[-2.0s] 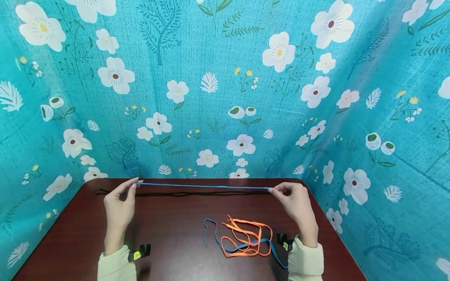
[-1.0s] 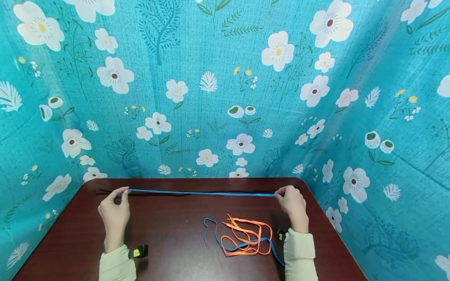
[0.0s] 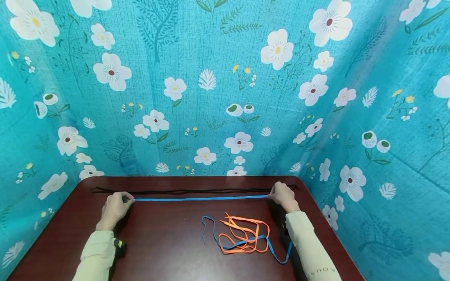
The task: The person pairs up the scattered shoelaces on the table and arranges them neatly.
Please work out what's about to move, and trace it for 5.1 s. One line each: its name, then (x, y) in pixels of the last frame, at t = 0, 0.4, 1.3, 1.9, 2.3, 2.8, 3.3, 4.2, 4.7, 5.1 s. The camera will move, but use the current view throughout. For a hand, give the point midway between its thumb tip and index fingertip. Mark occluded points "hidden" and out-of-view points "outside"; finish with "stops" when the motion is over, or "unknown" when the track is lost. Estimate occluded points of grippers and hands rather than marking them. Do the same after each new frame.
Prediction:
blue shoelace: (200, 200) (200, 199) (199, 190) stops
blue shoelace: (245, 242) (245, 242) (245, 242) (245, 242) (245, 242) (245, 242) (245, 242) (255, 238) (232, 233) (215, 210)
left hand: (136, 201) (138, 198) (137, 191) (138, 193) (140, 191) (158, 196) (185, 213) (206, 224) (193, 211) (182, 200)
right hand: (275, 199) (271, 198) (267, 191) (270, 192) (267, 192) (252, 200) (238, 223) (217, 233) (211, 217) (220, 215)

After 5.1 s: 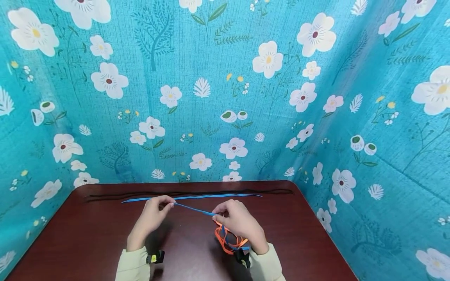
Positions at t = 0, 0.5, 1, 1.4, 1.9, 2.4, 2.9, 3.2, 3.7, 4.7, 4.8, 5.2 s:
blue shoelace: (211, 214) (214, 207) (215, 201) (212, 199) (209, 198) (203, 199) (198, 201) (196, 201) (195, 200) (193, 214) (192, 211) (193, 206)
left hand: (177, 204) (163, 196) (157, 193) (150, 194) (144, 192) (132, 196) (128, 198) (126, 198) (121, 195) (120, 213) (120, 214) (119, 209)
right hand: (216, 219) (229, 213) (239, 206) (248, 204) (257, 201) (265, 200) (271, 201) (272, 201) (272, 202) (274, 210) (273, 210) (273, 205)

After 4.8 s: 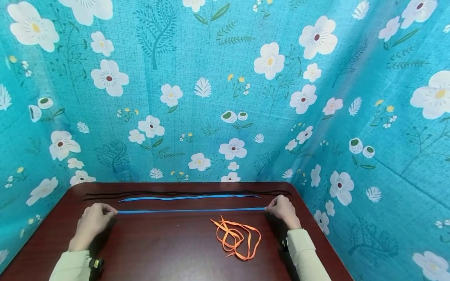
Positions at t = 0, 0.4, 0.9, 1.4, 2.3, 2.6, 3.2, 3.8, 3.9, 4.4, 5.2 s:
blue shoelace: (191, 211) (191, 206) (191, 203) stops
orange shoelace: (241, 235) (241, 235) (241, 235) (241, 235) (241, 235) (241, 235) (241, 236) (235, 237) (233, 236) (220, 227) (207, 211)
left hand: (117, 213) (117, 208) (118, 208) (121, 203) (120, 198) (131, 195) (171, 197) (203, 210) (208, 213) (219, 221) (206, 209)
right hand: (272, 211) (271, 206) (269, 202) (267, 201) (265, 201) (259, 207) (253, 232) (239, 229) (235, 227) (218, 220) (224, 223)

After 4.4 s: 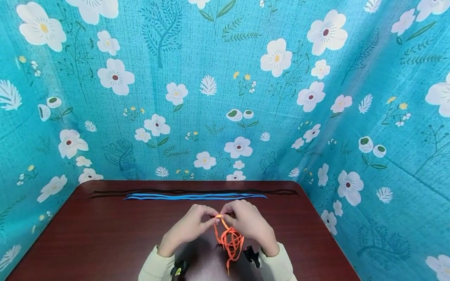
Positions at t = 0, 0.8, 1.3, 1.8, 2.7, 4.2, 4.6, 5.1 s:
orange shoelace: (226, 226) (213, 210) (203, 202) (204, 200) (213, 196) (214, 196) (211, 195) (208, 197)
left hand: (225, 221) (211, 208) (198, 200) (191, 197) (171, 192) (152, 194) (143, 194) (131, 196)
right hand: (224, 219) (229, 223) (237, 214) (250, 208) (265, 201) (279, 196) (281, 195) (286, 196)

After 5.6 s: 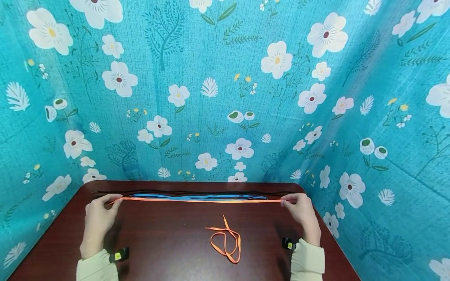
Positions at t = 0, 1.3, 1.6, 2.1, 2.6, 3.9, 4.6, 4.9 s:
orange shoelace: (202, 201) (197, 204) (197, 204) (197, 201) stops
left hand: (123, 198) (122, 207) (124, 207) (125, 206) (128, 200) (127, 204) (142, 199) (166, 199)
right hand: (286, 202) (279, 206) (277, 207) (276, 206) (274, 202) (275, 205) (260, 212) (243, 229)

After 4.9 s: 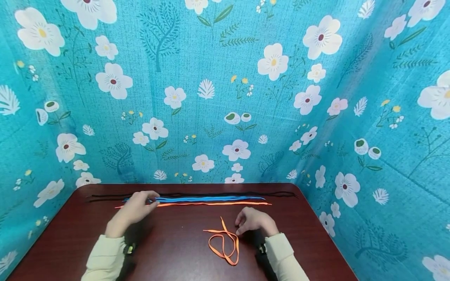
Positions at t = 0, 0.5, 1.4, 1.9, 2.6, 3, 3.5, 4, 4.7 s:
orange shoelace: (225, 243) (224, 246) (219, 240) (219, 240) (222, 230) (236, 225) (242, 218) (232, 203) (219, 199)
left hand: (162, 202) (197, 212) (217, 219) (212, 215) (197, 204) (187, 200) (175, 197) (161, 193) (143, 190)
right hand: (241, 230) (229, 238) (217, 218) (221, 219) (227, 216) (233, 213) (240, 210) (248, 208) (259, 204)

